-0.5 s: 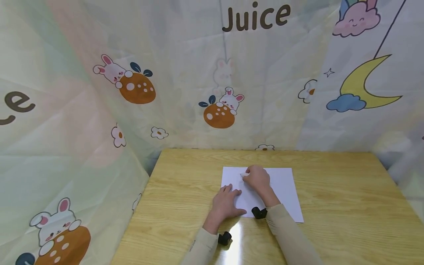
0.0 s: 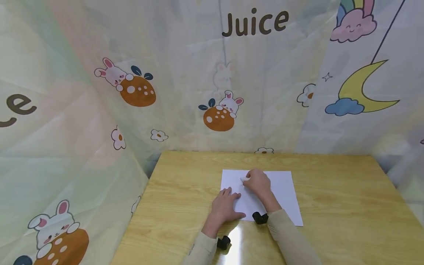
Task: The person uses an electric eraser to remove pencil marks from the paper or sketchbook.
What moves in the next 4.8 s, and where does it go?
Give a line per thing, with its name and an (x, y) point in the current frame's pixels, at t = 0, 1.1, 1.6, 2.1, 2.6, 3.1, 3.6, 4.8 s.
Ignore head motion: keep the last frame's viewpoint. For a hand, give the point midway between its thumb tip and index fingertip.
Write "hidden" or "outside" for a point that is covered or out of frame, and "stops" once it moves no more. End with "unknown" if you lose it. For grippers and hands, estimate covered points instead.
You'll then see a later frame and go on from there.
white electric eraser: (246, 179) (246, 179) (246, 178) (246, 179) (248, 178) (257, 176) (276, 184) (283, 190)
right hand: (248, 181) (248, 182) (248, 181) (250, 181) (250, 180) (258, 178) (277, 186) (285, 193)

